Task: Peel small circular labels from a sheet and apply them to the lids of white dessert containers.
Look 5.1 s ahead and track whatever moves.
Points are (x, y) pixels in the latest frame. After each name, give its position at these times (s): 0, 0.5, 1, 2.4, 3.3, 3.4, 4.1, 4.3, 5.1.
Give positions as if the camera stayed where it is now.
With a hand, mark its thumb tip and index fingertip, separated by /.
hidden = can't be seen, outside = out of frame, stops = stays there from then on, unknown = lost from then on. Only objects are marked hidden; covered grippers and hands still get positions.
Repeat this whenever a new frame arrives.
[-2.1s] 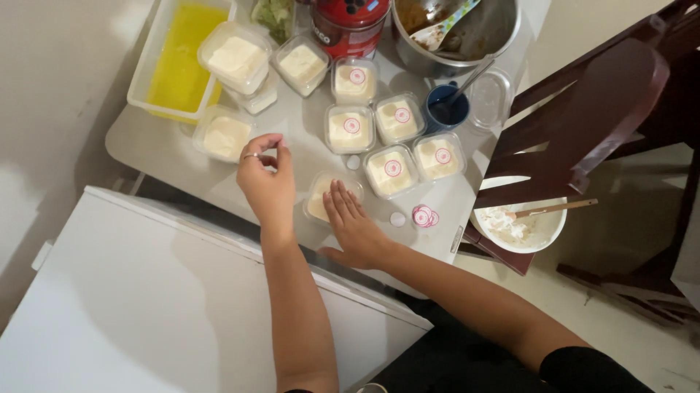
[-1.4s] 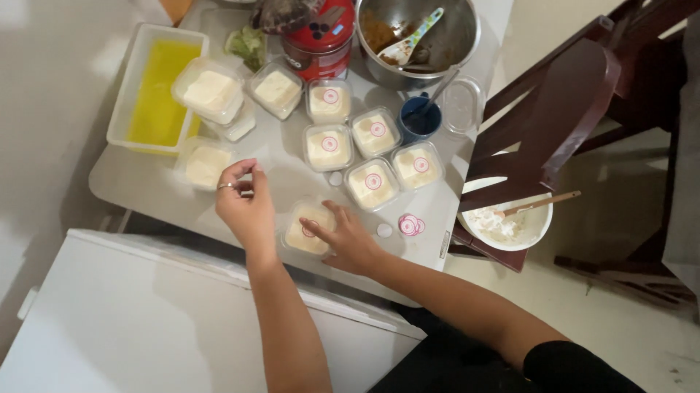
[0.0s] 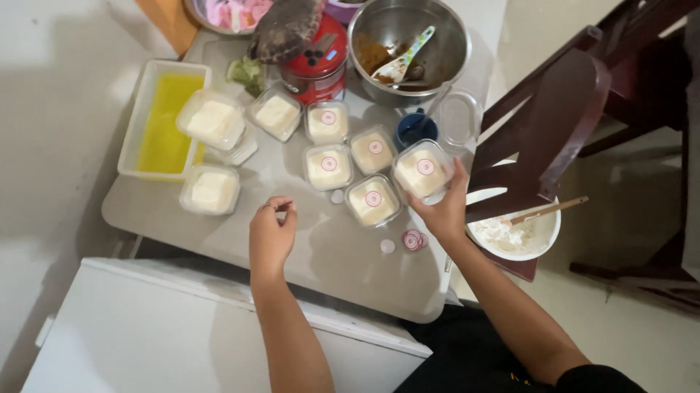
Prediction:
clear lidded dessert container: (423, 170) (430, 179) (456, 168) (458, 162) stops
clear lidded dessert container: (210, 190) (210, 190) (210, 190) (210, 190) (215, 189) (240, 201) (361, 255) (351, 255) (351, 255)
left hand: (293, 206)/(289, 202) (287, 208)/(282, 203) (277, 211)/(272, 204) (283, 211)/(279, 207) (200, 226)/(187, 221) (216, 206)/(205, 200) (268, 195)/(265, 188) (271, 194)/(264, 183) (393, 210)/(397, 201)
right hand: (406, 196)/(455, 158) (376, 221)/(425, 188) (440, 198)/(472, 154) (470, 194)/(453, 156) (223, 214)/(251, 164) (253, 223)/(275, 170) (382, 290)/(395, 236) (414, 266)/(412, 241) (422, 236)/(426, 229)

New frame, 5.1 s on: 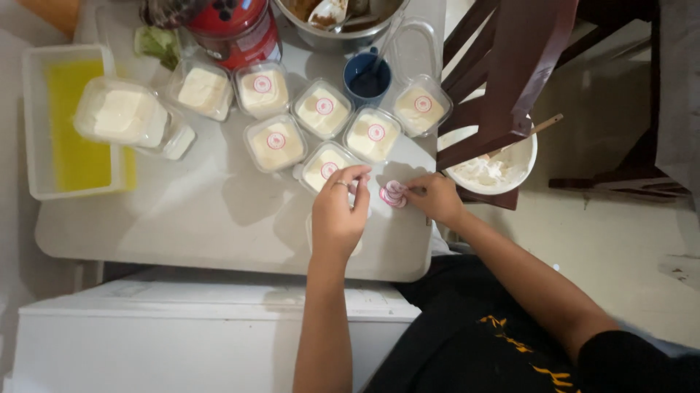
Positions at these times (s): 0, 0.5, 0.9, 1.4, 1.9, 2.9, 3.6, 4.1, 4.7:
round pink and white label: (396, 190) (408, 184) (411, 183) (400, 185) (369, 185) (472, 213) (472, 204) stops
left hand: (368, 181)/(370, 170) (394, 196)/(393, 181) (405, 192)/(404, 185) (399, 187)/(398, 181) (365, 190)/(362, 189) (456, 218)/(456, 217) (457, 211)/(458, 207) (469, 209)/(471, 209) (469, 211)/(470, 210)
right hand: (404, 194)/(408, 185) (413, 191)/(406, 181) (412, 194)/(409, 185) (423, 203)/(424, 172) (511, 280)/(527, 304) (484, 213)/(477, 208) (482, 209)/(479, 204) (486, 210)/(479, 199) (482, 210)/(476, 198)

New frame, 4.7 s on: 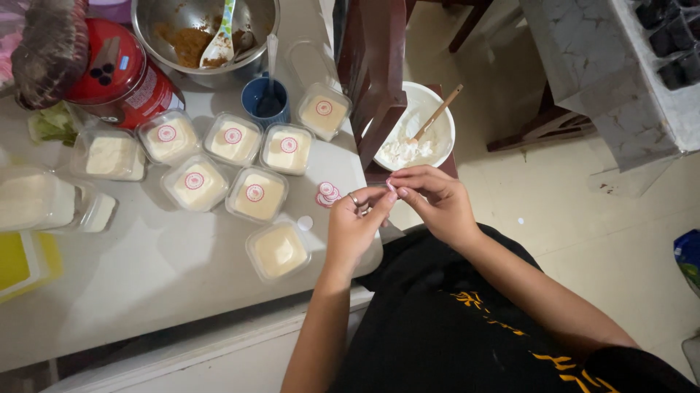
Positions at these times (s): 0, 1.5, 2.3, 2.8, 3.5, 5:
round pink and white label: (392, 187) (392, 199) (388, 205) (389, 200) (386, 188) (367, 196)
left hand: (390, 196)/(393, 195) (379, 198)/(383, 194) (383, 212)/(381, 207) (370, 207)/(371, 205) (380, 197)/(384, 191) (359, 199)/(359, 196)
right hand: (400, 192)/(391, 183) (403, 203)/(394, 188) (397, 212)/(396, 198) (391, 206)/(391, 191) (397, 195)/(392, 189) (371, 200)/(370, 193)

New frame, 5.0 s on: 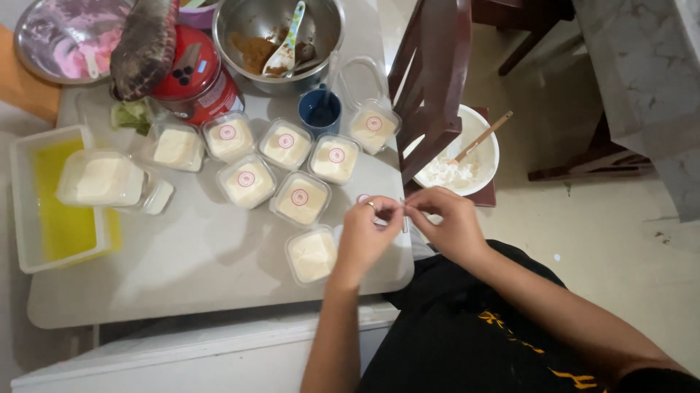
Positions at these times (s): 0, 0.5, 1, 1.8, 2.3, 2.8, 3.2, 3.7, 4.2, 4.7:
clear lidded dessert container: (312, 255) (312, 255) (312, 255) (312, 255) (312, 255) (288, 269) (255, 239) (265, 235) stops
clear lidded dessert container: (101, 179) (101, 179) (101, 179) (101, 179) (101, 179) (101, 179) (101, 179) (101, 179) (102, 172) (171, 194)
round pink and white label: (404, 205) (299, 184) (334, 203) (321, 256) (322, 259) (300, 250) (283, 244) (262, 236) stops
left hand: (395, 207)/(395, 205) (287, 192)/(286, 190) (317, 199)/(301, 189) (269, 210)/(260, 205) (274, 210)/(264, 206) (202, 238)/(192, 234) (186, 260)/(178, 260) (177, 266)/(168, 268) (174, 269)/(168, 266) (181, 273)/(176, 272)
right hand: (407, 210)/(406, 203) (379, 173)/(372, 169) (342, 194)/(343, 212) (322, 259)/(338, 254) (312, 262)/(335, 240) (301, 291)/(292, 273) (275, 290)/(241, 248) (271, 218)/(255, 202) (114, 223)/(81, 152) (201, 216)/(170, 168)

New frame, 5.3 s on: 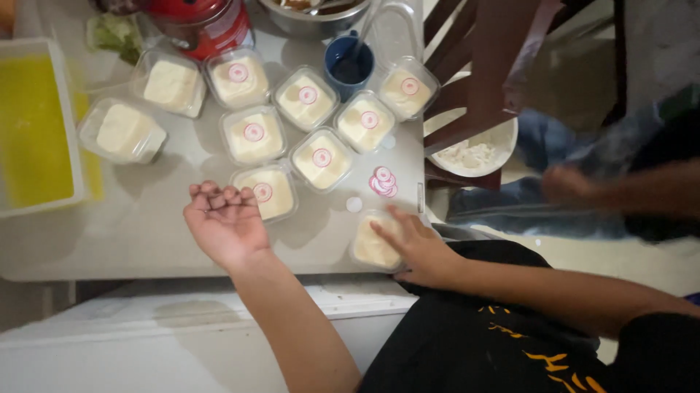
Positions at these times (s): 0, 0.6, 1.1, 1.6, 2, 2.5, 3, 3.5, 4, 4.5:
clear lidded dessert container: (377, 240) (395, 250) stops
round pink and white label: hidden hidden hidden (407, 176) (408, 173) (408, 176) (404, 174) (390, 170) stops
left hand: (203, 193)/(197, 192) (415, 176)/(416, 166) (384, 169)/(386, 160) (408, 181)/(407, 165) (404, 174)/(401, 162) (402, 181)/(400, 170) (401, 180)/(397, 171) (383, 172)/(376, 173) (385, 163)/(374, 171) (386, 167)/(380, 156)
right hand: (395, 279)/(372, 224) (376, 199)/(376, 184) (379, 196)/(380, 185) (408, 181)/(417, 150) (415, 183)/(417, 151) (417, 182)/(420, 149) (415, 181)/(416, 149) (489, 297)/(478, 263) (468, 276)/(450, 259) (471, 243)/(456, 231)

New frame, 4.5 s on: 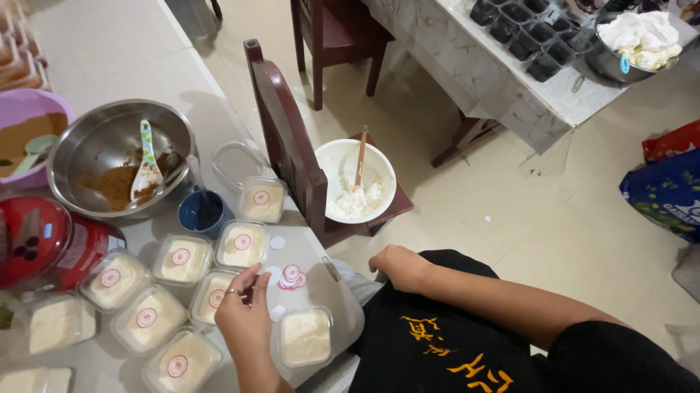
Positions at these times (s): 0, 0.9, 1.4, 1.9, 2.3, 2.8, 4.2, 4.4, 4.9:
round pink and white label: (272, 275) (301, 267) (303, 256) (306, 251) (304, 247) (305, 264) (294, 270) (297, 268) (303, 266)
left hand: (264, 274)/(257, 267) (299, 265)/(297, 266) (283, 261)/(296, 259) (298, 263)/(294, 255) (293, 265)/(287, 260) (288, 271)/(294, 268) (289, 277)/(286, 271) (292, 277)/(286, 271) (294, 276)/(291, 268)
right hand: (391, 273)/(375, 271) (352, 235)/(348, 218) (309, 259)/(309, 255) (304, 256)/(300, 250) (307, 249)/(305, 244) (305, 263)/(306, 257) (299, 265)/(297, 265) (300, 268)/(297, 267) (306, 261)/(306, 261)

